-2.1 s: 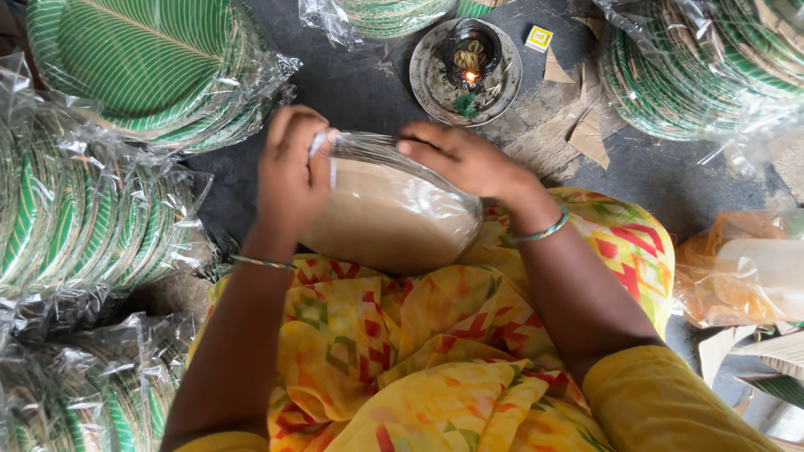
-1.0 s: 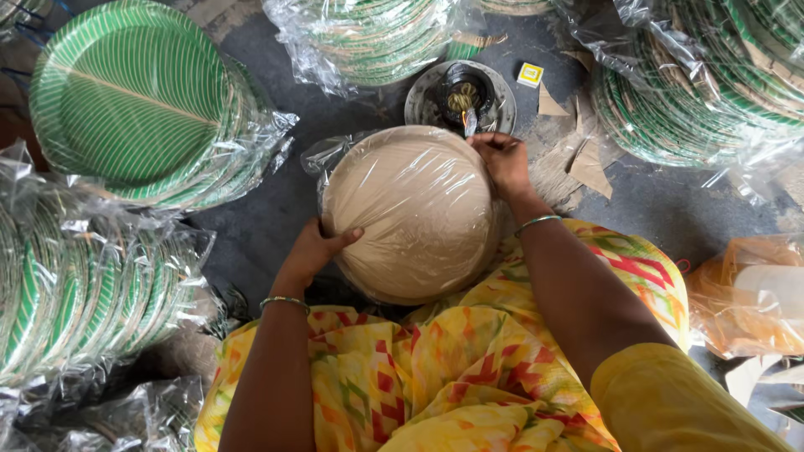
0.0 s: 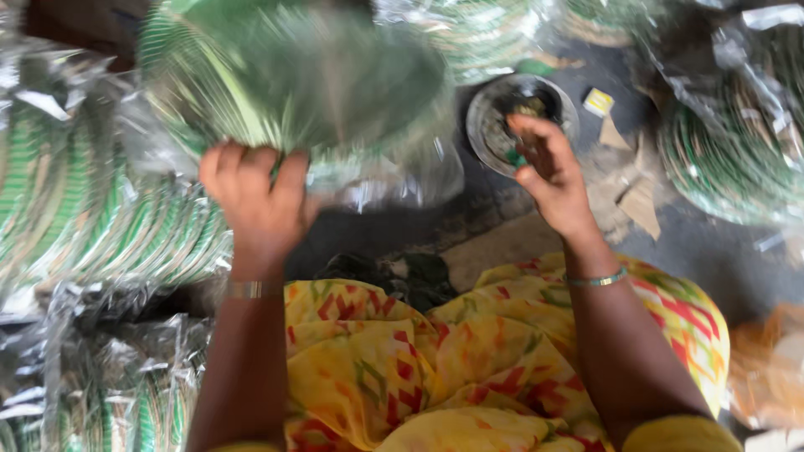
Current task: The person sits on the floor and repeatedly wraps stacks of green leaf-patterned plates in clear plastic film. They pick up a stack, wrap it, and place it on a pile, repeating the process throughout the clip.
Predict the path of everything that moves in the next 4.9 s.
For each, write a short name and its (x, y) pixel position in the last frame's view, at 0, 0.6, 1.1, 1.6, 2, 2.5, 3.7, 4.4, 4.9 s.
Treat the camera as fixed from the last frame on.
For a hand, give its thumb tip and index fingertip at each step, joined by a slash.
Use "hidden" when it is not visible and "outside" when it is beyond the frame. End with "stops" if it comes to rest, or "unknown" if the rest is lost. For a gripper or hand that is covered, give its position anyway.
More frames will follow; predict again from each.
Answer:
plastic-wrapped stack of green plates: (295, 88) (199, 11) (244, 91) stops
plastic-wrapped stack of green plates: hidden hidden outside (446, 75) (420, 206) (419, 188) (432, 250) (423, 241) (460, 208)
left hand: (324, 175)/(289, 144) (278, 124)/(239, 75) outside unknown
right hand: (514, 174)/(521, 134) (488, 183)/(484, 168) (484, 188)/(481, 176) (519, 153)/(523, 121) (548, 153)/(520, 143) (512, 264)/(510, 258) (560, 248)/(551, 210) (517, 182)/(516, 180) (538, 152)/(541, 144)

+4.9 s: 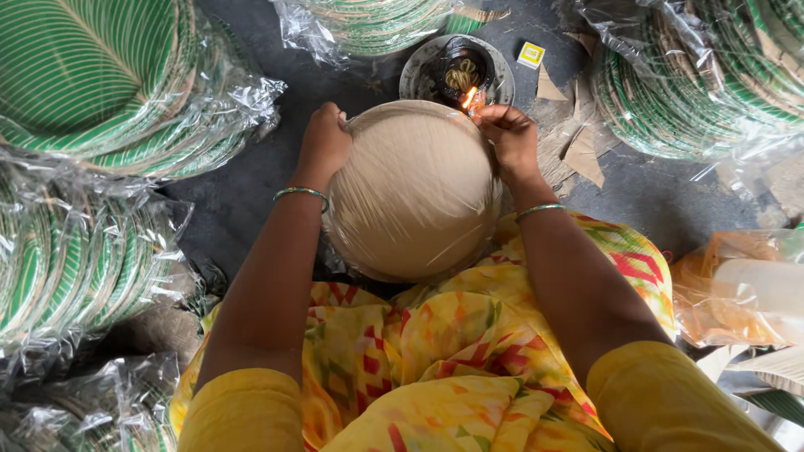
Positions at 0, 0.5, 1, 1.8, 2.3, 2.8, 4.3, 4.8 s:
plastic-wrapped stack of green plates: (412, 191) (388, 204) (395, 253) (403, 201) (394, 203) (341, 198) (27, 83) (27, 83)
left hand: (340, 118)/(336, 122) (312, 132)/(313, 126) (338, 193)/(339, 183) (350, 209)/(324, 200) (337, 204)/(306, 199) (295, 245)/(228, 194) unknown
right hand: (478, 125)/(479, 117) (462, 144)/(467, 124) (392, 199)/(386, 188) (474, 128)/(472, 130) (466, 131)/(464, 135) (493, 183)/(476, 144) (446, 144)/(451, 115) (490, 145)/(476, 151)

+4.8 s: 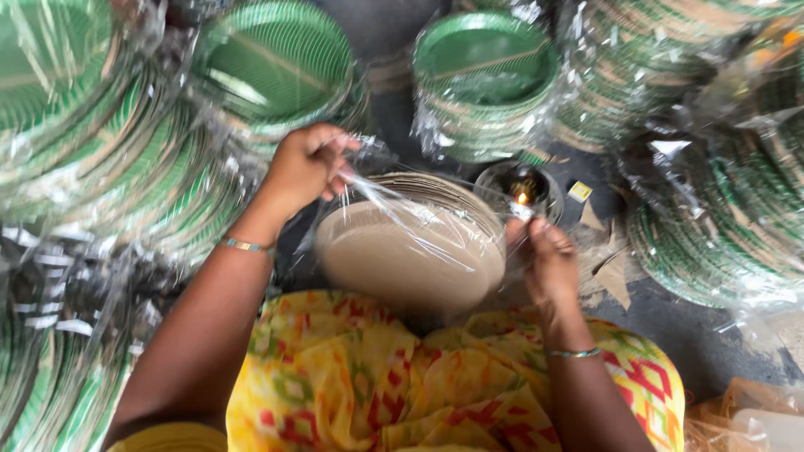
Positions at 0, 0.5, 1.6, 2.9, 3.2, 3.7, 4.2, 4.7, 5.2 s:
plastic-wrapped stack of green plates: (410, 245) (401, 250) (419, 312) (436, 258) (431, 257) (410, 292) (440, 278) (435, 261) (410, 244)
left hand: (340, 144)/(354, 149) (320, 287)/(295, 282) (316, 299)/(317, 291) (398, 178)/(392, 181) (389, 174)/(383, 179) (359, 230)/(363, 223) (350, 218)/(359, 236) (386, 254)/(367, 250) (363, 260)/(342, 215)
right hand: (533, 222)/(519, 224) (468, 313)/(478, 304) (524, 298)/(544, 315) (512, 213)/(523, 212) (509, 215)/(519, 208) (420, 242)/(415, 232) (486, 220)/(487, 218) (509, 222)/(506, 222) (499, 245)/(504, 220)

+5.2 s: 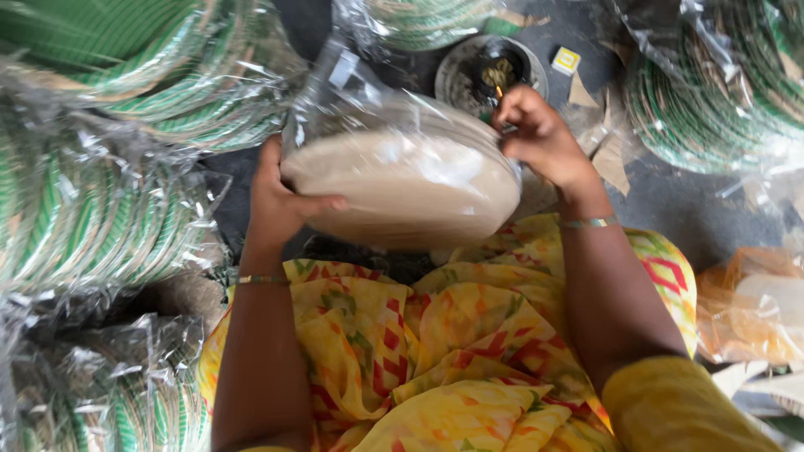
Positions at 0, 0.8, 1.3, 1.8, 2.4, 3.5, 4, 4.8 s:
plastic-wrapped stack of green plates: (402, 173) outside outside stops
plastic-wrapped stack of green plates: hidden outside outside (391, 67) (378, 136) (384, 161) (406, 42) (427, 179)
left hand: (346, 199)/(306, 147) (185, 45)/outside outside outside (266, 224)/(264, 196) (328, 231)/(330, 222) (273, 117)/(270, 114) (373, 93)/(366, 101)
right hand: (501, 147)/(504, 114) (502, 143)/(499, 128) (461, 164)/(455, 151) (484, 138)/(479, 108) (473, 197)/(471, 196) (479, 197)/(472, 189) (475, 119)/(460, 131) (495, 113)/(496, 106)

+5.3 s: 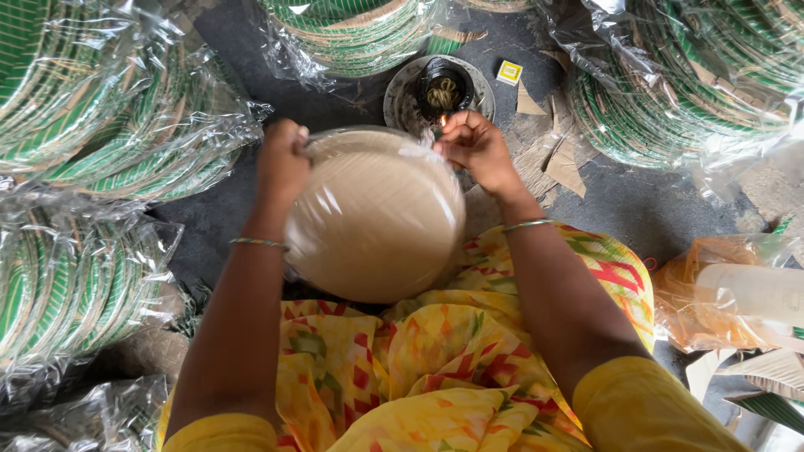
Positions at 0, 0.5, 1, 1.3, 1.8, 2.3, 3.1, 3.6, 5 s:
plastic-wrapped stack of green plates: (374, 213) (369, 262) (403, 213) (383, 214) (356, 220) (143, 111) outside outside hidden
plastic-wrapped stack of green plates: (323, 9) (323, 9) (323, 9) (323, 9) (323, 9) (323, 9) (323, 9) hidden (306, 248)
left hand: (300, 142)/(297, 137) (317, 181)/(313, 184) (301, 206)/(327, 220) (329, 230)/(316, 220) (289, 211)/(273, 208) (158, 214)/(135, 223) (281, 63)/(229, 15) unknown
right hand: (439, 149)/(444, 132) (351, 200)/(344, 189) (461, 132)/(459, 132) (447, 141)/(448, 140) (438, 167)/(437, 162) (484, 190)/(472, 148) (385, 205)/(381, 195) (409, 176)/(418, 141) (391, 259)/(401, 255)

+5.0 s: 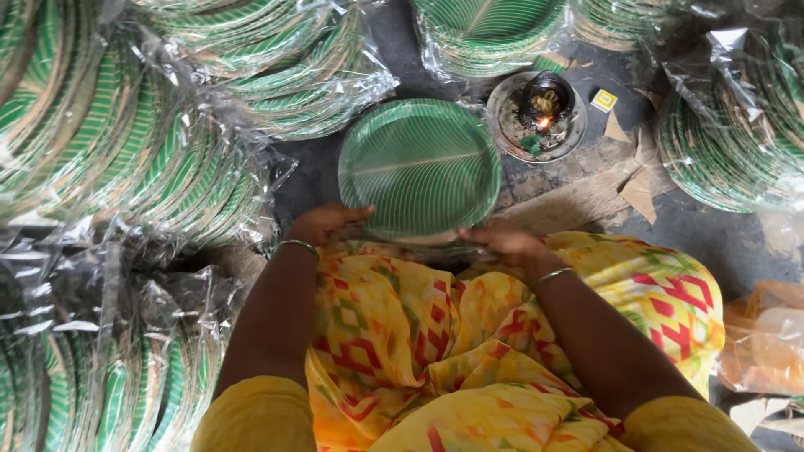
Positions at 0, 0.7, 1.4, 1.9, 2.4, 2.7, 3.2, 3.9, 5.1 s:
plastic-wrapped stack of green plates: (418, 171) (484, 242) (450, 171) (463, 178) (441, 200) (440, 226) (479, 199) (445, 192) outside
left hand: (371, 206)/(360, 218) (314, 225)/(315, 222) (384, 118)/(384, 115) (411, 103)/(404, 109) (383, 121)/(390, 112) (378, 139)/(381, 139) (378, 174)/(381, 183) (390, 182)/(370, 170) (337, 225)/(332, 206)
right hand: (462, 225)/(467, 229) (591, 188)/(581, 170) (513, 137)/(515, 140) (535, 129)/(544, 121) (483, 170)/(470, 149) (399, 156)/(399, 145) (533, 128)/(531, 125) (531, 146)/(532, 143) (525, 222)/(523, 214)

